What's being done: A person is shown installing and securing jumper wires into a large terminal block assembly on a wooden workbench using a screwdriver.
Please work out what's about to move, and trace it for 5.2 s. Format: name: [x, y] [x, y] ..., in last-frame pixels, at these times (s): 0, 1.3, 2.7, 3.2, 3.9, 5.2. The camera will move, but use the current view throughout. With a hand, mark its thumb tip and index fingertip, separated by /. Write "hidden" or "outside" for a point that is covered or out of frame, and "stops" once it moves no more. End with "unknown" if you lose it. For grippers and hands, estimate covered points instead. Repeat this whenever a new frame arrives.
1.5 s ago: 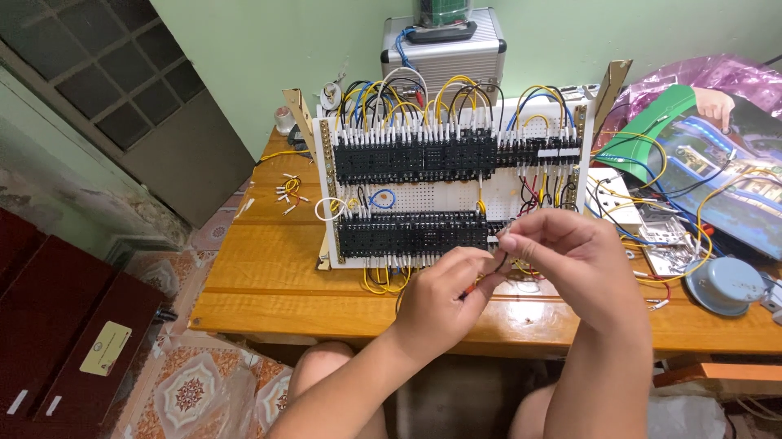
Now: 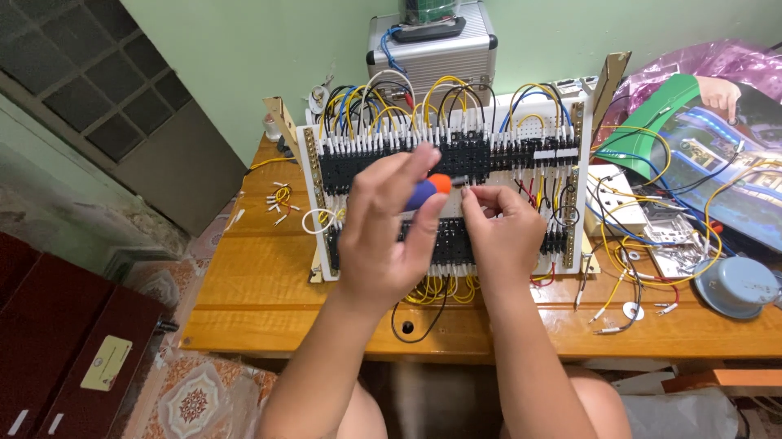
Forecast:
orange and blue screwdriver: [429, 189] [448, 190] [484, 202] [477, 200] [480, 220] [435, 216]
short black jumper wire: [469, 190] hidden hidden hidden hidden [489, 181]
left hand: [435, 199]/[421, 156] [477, 198]/[491, 167] [489, 223]/[520, 204] [485, 223]/[517, 200] [483, 235]/[524, 228] [472, 200]/[478, 207]
right hand: [467, 194]/[466, 196] [480, 204]/[483, 223] [475, 196]/[486, 175] [471, 191]/[487, 184] [479, 188]/[474, 174] [510, 186]/[508, 176]

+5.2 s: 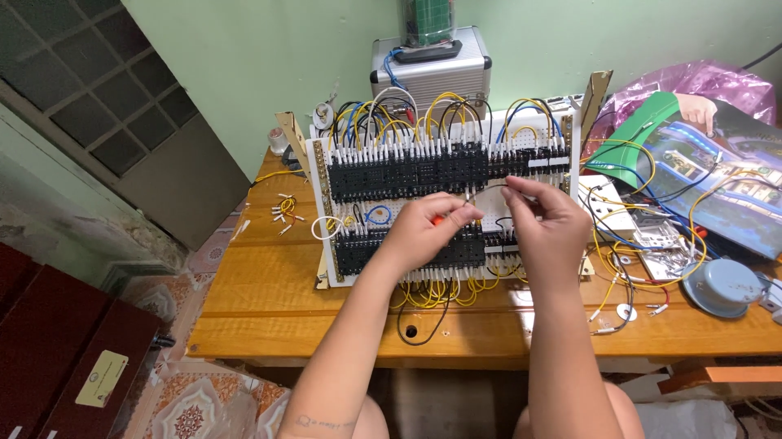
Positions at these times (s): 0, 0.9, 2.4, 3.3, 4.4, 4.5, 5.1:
orange and blue screwdriver: [437, 221] [439, 223] [415, 258] [438, 218] [437, 227] [438, 225] [428, 222]
short black jumper wire: [487, 187] [471, 207] [462, 202] [467, 204] [476, 203] [478, 204] [464, 199]
left hand: [472, 205]/[477, 212] [469, 216]/[483, 212] [455, 205]/[469, 199] [466, 212]/[467, 206] [467, 211]/[470, 204] [470, 208]/[476, 202] [461, 210]/[464, 201]
right hand: [507, 191]/[505, 182] [497, 214]/[493, 211] [461, 212]/[460, 194] [468, 212]/[465, 199] [488, 188]/[486, 191] [486, 190]/[488, 196] [466, 206]/[472, 207]

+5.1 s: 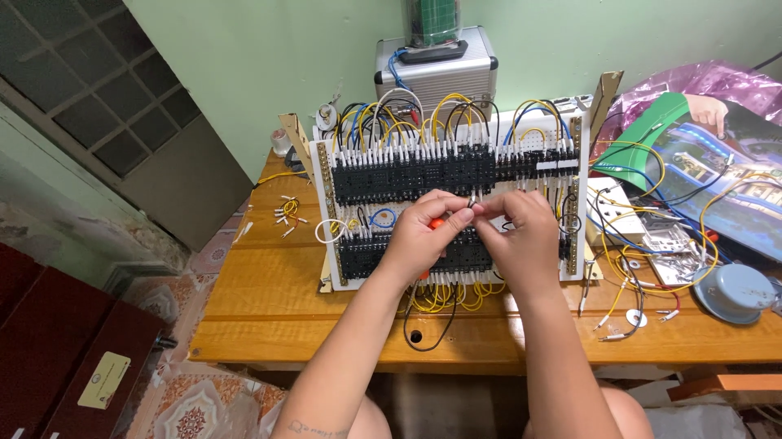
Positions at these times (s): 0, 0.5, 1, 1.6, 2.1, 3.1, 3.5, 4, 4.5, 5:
orange and blue screwdriver: [435, 226] [440, 226] [438, 225] [430, 259] [430, 259] [443, 228] [437, 226] [435, 223] [436, 225] [443, 229]
left hand: [469, 213]/[472, 205] [477, 214]/[477, 209] [474, 214]/[475, 211] [469, 215]/[473, 213] [468, 216]/[474, 211] [474, 215]/[477, 198] [467, 212]/[472, 194] [467, 213]/[468, 183] [473, 215]/[469, 194] [475, 218]/[474, 199]
right hand: [474, 209]/[480, 211] [470, 221]/[475, 215] [480, 218]/[478, 196] [472, 215]/[470, 202] [467, 216]/[470, 204] [479, 209]/[481, 191] [484, 215]/[486, 209] [478, 210]/[476, 203] [478, 211]/[476, 206] [481, 218]/[477, 212]

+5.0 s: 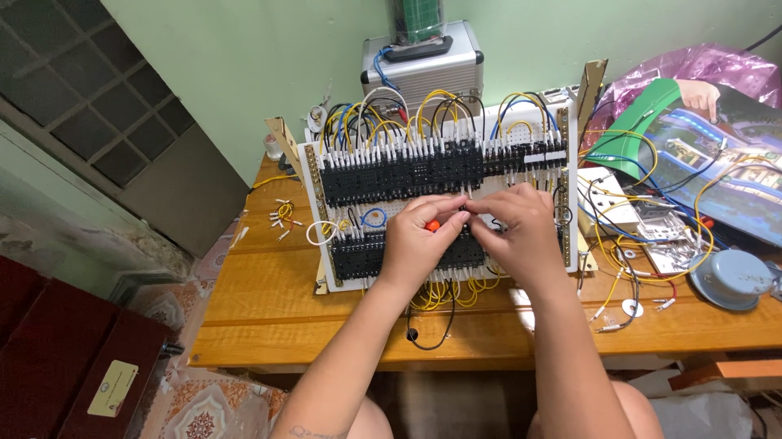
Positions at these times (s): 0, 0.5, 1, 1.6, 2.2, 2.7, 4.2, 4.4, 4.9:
orange and blue screwdriver: [433, 227] [426, 224] [420, 270] [438, 231] [435, 229] [433, 227] [427, 272] [428, 272] [436, 225]
right hand: [471, 215]/[466, 208] [469, 218]/[460, 207] [471, 230]/[472, 191] [476, 217]/[475, 183] [480, 216]/[468, 177] [479, 216]/[475, 209] [469, 215]/[470, 217] [473, 218]/[471, 217] [482, 213]/[476, 211]

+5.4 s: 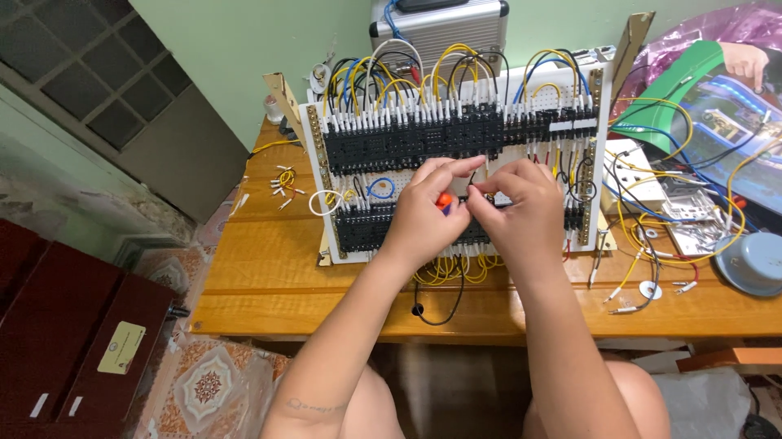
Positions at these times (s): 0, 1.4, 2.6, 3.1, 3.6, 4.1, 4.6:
orange and blue screwdriver: [444, 202] [481, 248] [474, 239] [475, 245] [483, 241] [417, 220] [441, 283]
left hand: [463, 203]/[478, 161] [489, 295]/[540, 296] [487, 294]/[515, 290] [496, 284]/[515, 291] [501, 296]/[534, 295] [436, 209]/[446, 173] [476, 231]/[471, 193]
right hand: [474, 189]/[477, 189] [478, 186]/[487, 189] [471, 190]/[474, 184] [471, 190]/[474, 183] [474, 188]/[475, 178] [497, 183]/[495, 172] [490, 187]/[480, 184]

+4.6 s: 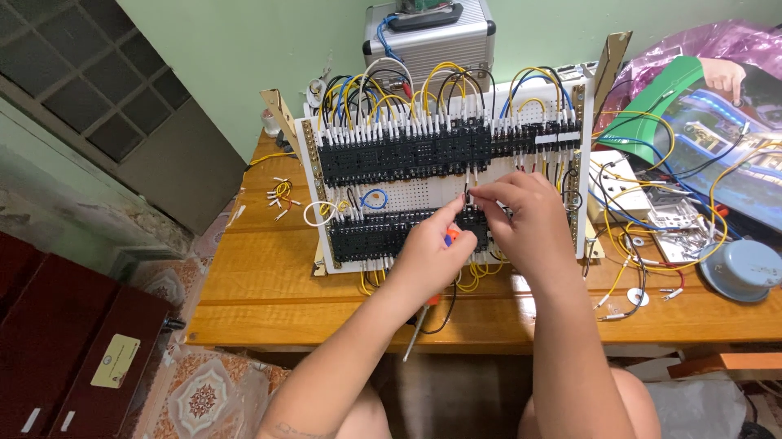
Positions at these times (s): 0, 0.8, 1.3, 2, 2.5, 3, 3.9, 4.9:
orange and blue screwdriver: [435, 293] [422, 288] [420, 287] [450, 240] [451, 244] [440, 228] [440, 225] [440, 233]
left hand: [468, 242]/[464, 204] [458, 230]/[463, 203] [458, 232]/[459, 201] [461, 236]/[461, 201] [464, 238]/[461, 201] [461, 215]/[463, 200] [454, 211]/[460, 199] [450, 220]/[461, 198]
right hand: [482, 198]/[472, 196] [464, 201]/[469, 202] [471, 201]/[475, 199] [475, 204]/[466, 192] [466, 205]/[465, 191] [469, 202]/[465, 192] [468, 202]/[475, 209] [471, 213]/[476, 208]

